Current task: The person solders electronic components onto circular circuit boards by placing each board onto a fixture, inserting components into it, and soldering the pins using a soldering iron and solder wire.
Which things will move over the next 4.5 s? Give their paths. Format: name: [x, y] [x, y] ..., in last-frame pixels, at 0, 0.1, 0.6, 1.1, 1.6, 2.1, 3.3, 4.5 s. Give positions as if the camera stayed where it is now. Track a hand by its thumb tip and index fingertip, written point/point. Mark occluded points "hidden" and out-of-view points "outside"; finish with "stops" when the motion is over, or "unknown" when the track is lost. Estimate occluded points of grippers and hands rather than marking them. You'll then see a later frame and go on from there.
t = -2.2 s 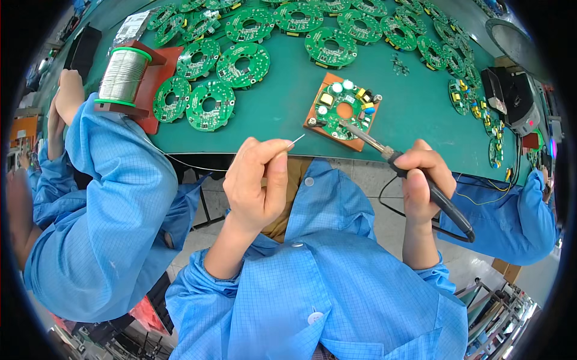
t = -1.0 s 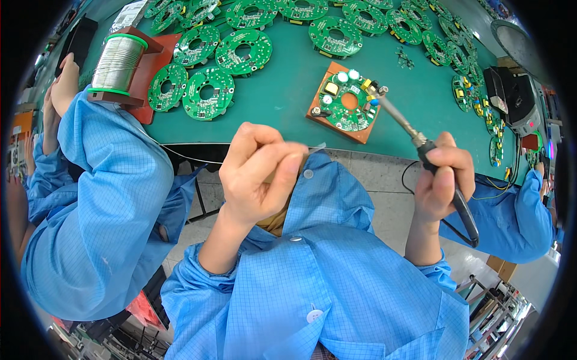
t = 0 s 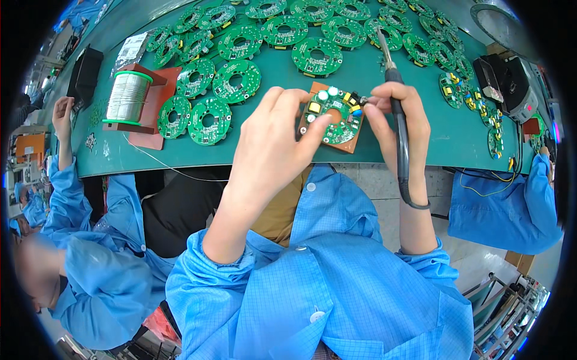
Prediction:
soldering iron with black handle: [396, 93] [393, 96] [412, 98] [412, 105] [404, 114] [409, 115] [399, 109] [410, 116]
round green circuit board: [334, 117] [334, 116] [352, 112] [349, 117] [345, 127] [343, 130] [347, 131] [282, 81]
left hand: [322, 119]/[305, 102] [323, 115]/[307, 102] [322, 116]/[315, 94] [315, 133]/[308, 101] [318, 159]/[325, 144] [316, 160]/[315, 149] [328, 173]/[331, 161] [278, 112]/[277, 105]
right hand: [369, 106]/[376, 90] [368, 112]/[375, 97] [360, 131]/[395, 96] [362, 138]/[392, 107] [362, 139]/[387, 123] [359, 138]/[389, 121] [356, 133]/[383, 117] [377, 132]/[396, 115]

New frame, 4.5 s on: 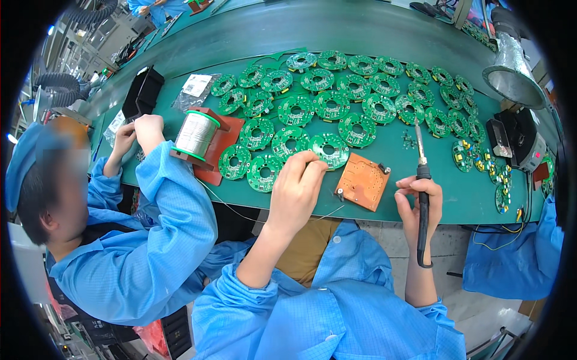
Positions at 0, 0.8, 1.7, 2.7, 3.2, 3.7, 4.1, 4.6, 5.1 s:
soldering iron with black handle: [424, 183] [423, 182] [470, 182] [463, 173] [461, 165] [473, 167] [473, 166] [450, 165] [414, 174]
round green circuit board: [463, 156] [463, 156] [463, 156] [445, 167] [442, 171] [447, 184] [447, 185] [412, 191] [367, 182]
left hand: [321, 173]/[321, 168] [329, 178]/[330, 167] [395, 159]/[394, 154] [366, 159]/[364, 153] [351, 184]/[356, 180] [357, 207]/[362, 202] [351, 196]/[354, 189] [347, 210]/[356, 181] [349, 178]/[353, 152]
right hand: [396, 195]/[412, 182] [397, 196]/[410, 182] [456, 180]/[458, 173] [448, 179]/[456, 166] [446, 176]/[454, 160] [451, 179]/[464, 169] [451, 180]/[465, 168] [423, 179]/[435, 169] [380, 188]/[397, 177]

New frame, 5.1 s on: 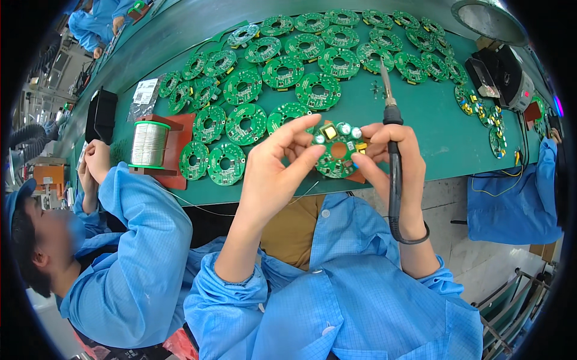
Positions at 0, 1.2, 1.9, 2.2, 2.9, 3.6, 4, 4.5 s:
soldering iron with black handle: [393, 129] [399, 137] [392, 141] [385, 135] [371, 131] [388, 109] [423, 136] [415, 178]
strand of solder wire: [224, 215] [224, 215] [224, 215] [224, 215] [224, 215] [224, 215] [240, 214] [236, 220]
round green circuit board: [338, 149] [350, 151] [347, 151] stops
left hand: [317, 148]/[315, 118] [331, 164]/[323, 139] [327, 158]/[321, 136] [325, 157]/[323, 135] [331, 173]/[326, 166] [356, 171]/[341, 145] [318, 220]/[318, 214] [302, 204]/[300, 197]
right hand: [355, 152]/[373, 136] [367, 162]/[382, 145] [366, 163]/[371, 147] [364, 158]/[368, 143] [365, 157]/[361, 142] [368, 124]/[378, 118] [423, 162]/[413, 127] [423, 186]/[413, 166]

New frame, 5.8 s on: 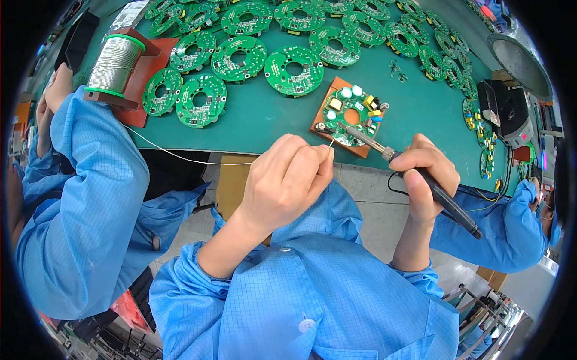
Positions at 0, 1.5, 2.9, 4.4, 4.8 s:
soldering iron with black handle: [408, 166] [405, 165] [403, 164] [443, 110] [404, 82]
strand of solder wire: [224, 164] [224, 163] [224, 164] [195, 179] [195, 179]
left hand: [321, 149]/[322, 153] [320, 149]/[311, 159] [320, 149]/[314, 156] [313, 152]/[315, 137] [318, 146]/[324, 125]
right hand: [404, 176]/[396, 161] [398, 179]/[393, 163] [399, 177]/[394, 163] [429, 114]/[435, 103] [376, 97]/[388, 81]

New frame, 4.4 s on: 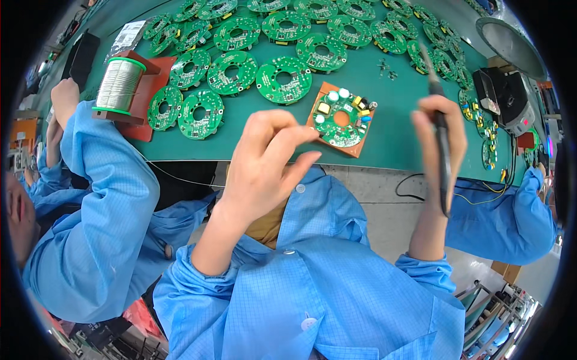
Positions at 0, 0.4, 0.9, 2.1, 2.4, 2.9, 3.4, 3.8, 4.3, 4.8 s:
soldering iron with black handle: [438, 106] [396, 82] [414, 110] [426, 135] [417, 134] [418, 136] [415, 139] [412, 139] [427, 144] [440, 158]
round green circuit board: [342, 118] [342, 118] [349, 116] [347, 136] [348, 137] [342, 141] [337, 143] [333, 143] [333, 139] [383, 98]
left hand: [312, 157]/[312, 143] [317, 151]/[320, 130] [322, 152]/[317, 110] [307, 157]/[316, 147] [321, 173]/[330, 162] [308, 167]/[313, 161] [304, 168]/[306, 168] [300, 167]/[299, 169] [297, 162]/[299, 165] [350, 122]/[359, 113]
right hand: [425, 112]/[430, 99] [370, 99]/[380, 82] [366, 129]/[390, 111] [359, 152]/[405, 140] [360, 144]/[394, 137] [354, 149]/[395, 140] [350, 152]/[392, 143] [351, 151]/[389, 145] [390, 146]/[411, 143] [417, 157]/[429, 157]

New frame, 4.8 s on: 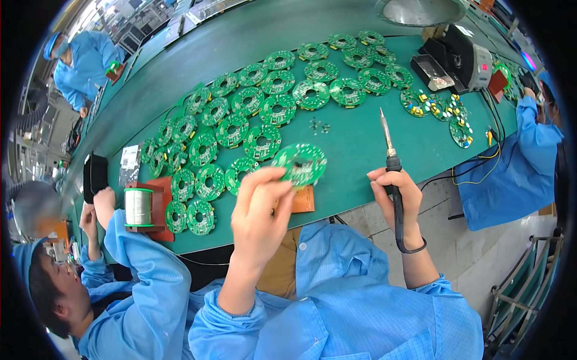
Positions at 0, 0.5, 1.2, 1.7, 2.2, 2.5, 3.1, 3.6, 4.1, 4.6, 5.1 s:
soldering iron with black handle: [394, 173] [438, 124] [421, 144] [399, 158] [394, 154] [397, 151] [390, 147] [335, 154] [327, 150] [328, 160] [326, 164]
round green circuit board: [299, 166] [373, 118] [378, 115] stops
round green circuit board: [415, 102] [415, 102] [407, 144] [378, 158] [365, 162] [367, 161] [352, 163] [297, 183] [281, 184] [287, 190] [286, 188]
left hand: [292, 191]/[287, 186] [373, 154]/[372, 124] [323, 130]/[317, 125] [288, 166]/[287, 160] [275, 198]/[274, 194] [278, 197]/[278, 193] [274, 217]/[282, 202] [265, 192]/[266, 174] [267, 189]/[262, 160] [277, 200]/[269, 172] [277, 200]/[270, 173]
right hand: [375, 182]/[380, 179] [425, 133]/[430, 120] [405, 162]/[412, 145] [392, 177]/[389, 166] [376, 174]/[381, 161] [379, 171]/[384, 158] [368, 171]/[377, 156] [320, 186]/[319, 169] [307, 185]/[313, 161] [309, 193]/[313, 172] [309, 193]/[310, 176]

